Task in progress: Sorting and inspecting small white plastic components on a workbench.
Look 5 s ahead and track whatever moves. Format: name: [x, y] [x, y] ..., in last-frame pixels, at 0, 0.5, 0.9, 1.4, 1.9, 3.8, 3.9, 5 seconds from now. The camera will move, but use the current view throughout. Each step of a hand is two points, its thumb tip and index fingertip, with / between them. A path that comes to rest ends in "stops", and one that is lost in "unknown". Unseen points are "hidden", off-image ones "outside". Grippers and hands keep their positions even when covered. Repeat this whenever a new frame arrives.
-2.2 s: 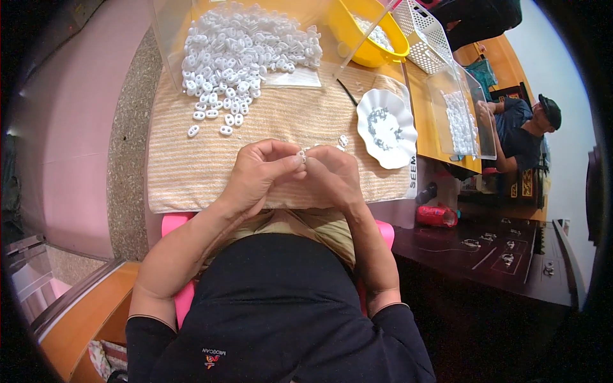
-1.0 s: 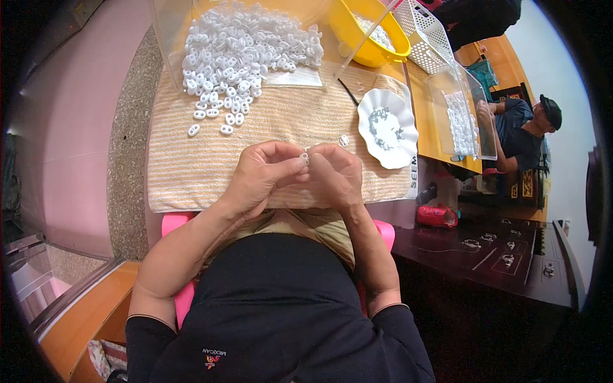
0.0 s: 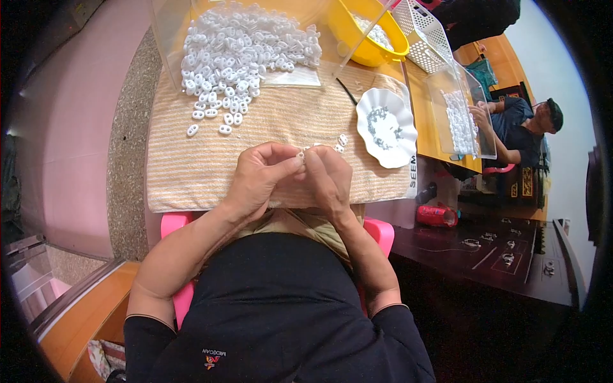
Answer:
white oval two-hole plastic shell: hidden hidden hidden hidden hidden [310, 116] [309, 117] [319, 128]
left hand: [299, 160]/[300, 155] [299, 161]/[300, 154] [299, 160]/[300, 153] [297, 159]/[298, 153] [290, 151]/[292, 146] [288, 150]/[288, 143] stops
right hand: [308, 155]/[303, 159] [311, 153]/[304, 159] [312, 153]/[305, 156] [311, 155]/[308, 152] [319, 120]/[316, 123] [317, 120]/[317, 111] [317, 120]/[317, 111] [317, 136]/[316, 122]

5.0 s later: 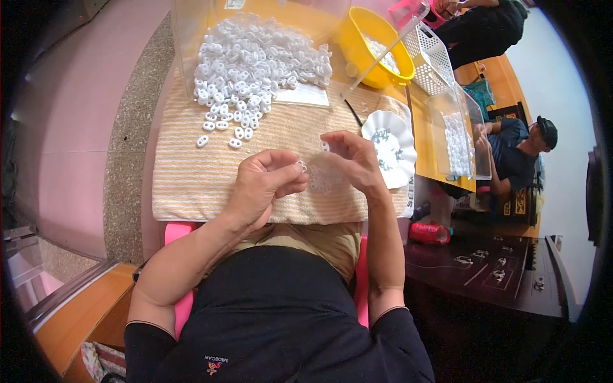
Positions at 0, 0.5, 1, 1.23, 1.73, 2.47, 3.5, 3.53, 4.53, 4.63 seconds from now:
white oval two-hole plastic shell: [326, 146] [323, 152] [318, 153] [316, 156] [313, 159] [312, 160] hidden hidden [311, 167] [311, 167]
right hand: [323, 155]/[323, 141] [323, 158]/[320, 145] [322, 156]/[316, 146] [318, 163]/[313, 150] [314, 169]/[310, 152] [314, 170]/[308, 152] unknown

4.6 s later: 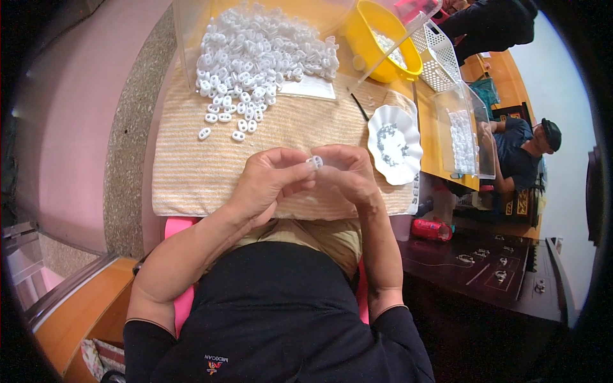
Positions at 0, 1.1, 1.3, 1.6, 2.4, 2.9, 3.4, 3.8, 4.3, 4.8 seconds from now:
white oval two-hole plastic shell: [317, 162] [318, 171] [317, 172] [326, 171] hidden hidden hidden hidden hidden hidden
left hand: [309, 165]/[309, 160] [314, 172]/[308, 174] [314, 174]/[308, 176] [315, 170]/[313, 172] [305, 161]/[304, 160] [304, 159]/[304, 160] [304, 159]/[303, 159] [310, 165]/[309, 163] [312, 168]/[312, 167] [316, 182]/[320, 171]
right hand: [319, 170]/[312, 153] [319, 181]/[313, 163] [318, 184]/[311, 166] [324, 177]/[325, 169] [393, 94]/[394, 87] [338, 157]/[336, 151] [331, 160]/[334, 161] [321, 170]/[318, 164] [321, 166]/[320, 162] [399, 149]/[401, 140]

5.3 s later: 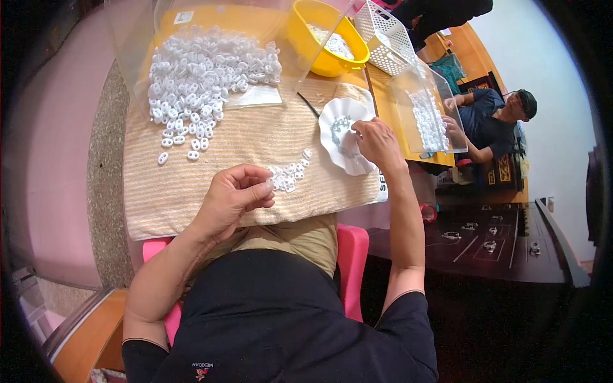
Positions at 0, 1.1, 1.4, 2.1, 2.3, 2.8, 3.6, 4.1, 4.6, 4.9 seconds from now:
small white plastic insert: [270, 180] [270, 176] [270, 177] [271, 178] [269, 178] [271, 179] [271, 182] [265, 175] [255, 164] [255, 165]
tiny metal spring: hidden hidden [276, 177] [274, 179] [273, 180] hidden hidden [270, 176] [260, 166] [260, 166]
left hand: [268, 185]/[270, 177] [264, 179]/[265, 172] [265, 179]/[267, 174] [264, 181]/[268, 174] [264, 182]/[268, 174] [267, 182]/[269, 177] [268, 185]/[269, 178] [263, 178]/[265, 172] [252, 168]/[253, 162] [252, 168]/[253, 161]
right hand: [361, 136]/[357, 130] [299, 168]/[299, 167] [284, 176]/[281, 175] [278, 179]/[277, 176] [277, 179]/[276, 177] [276, 179]/[275, 179] [279, 178]/[274, 180] [295, 173]/[289, 168] [310, 177]/[307, 170] [405, 353]/[377, 355]

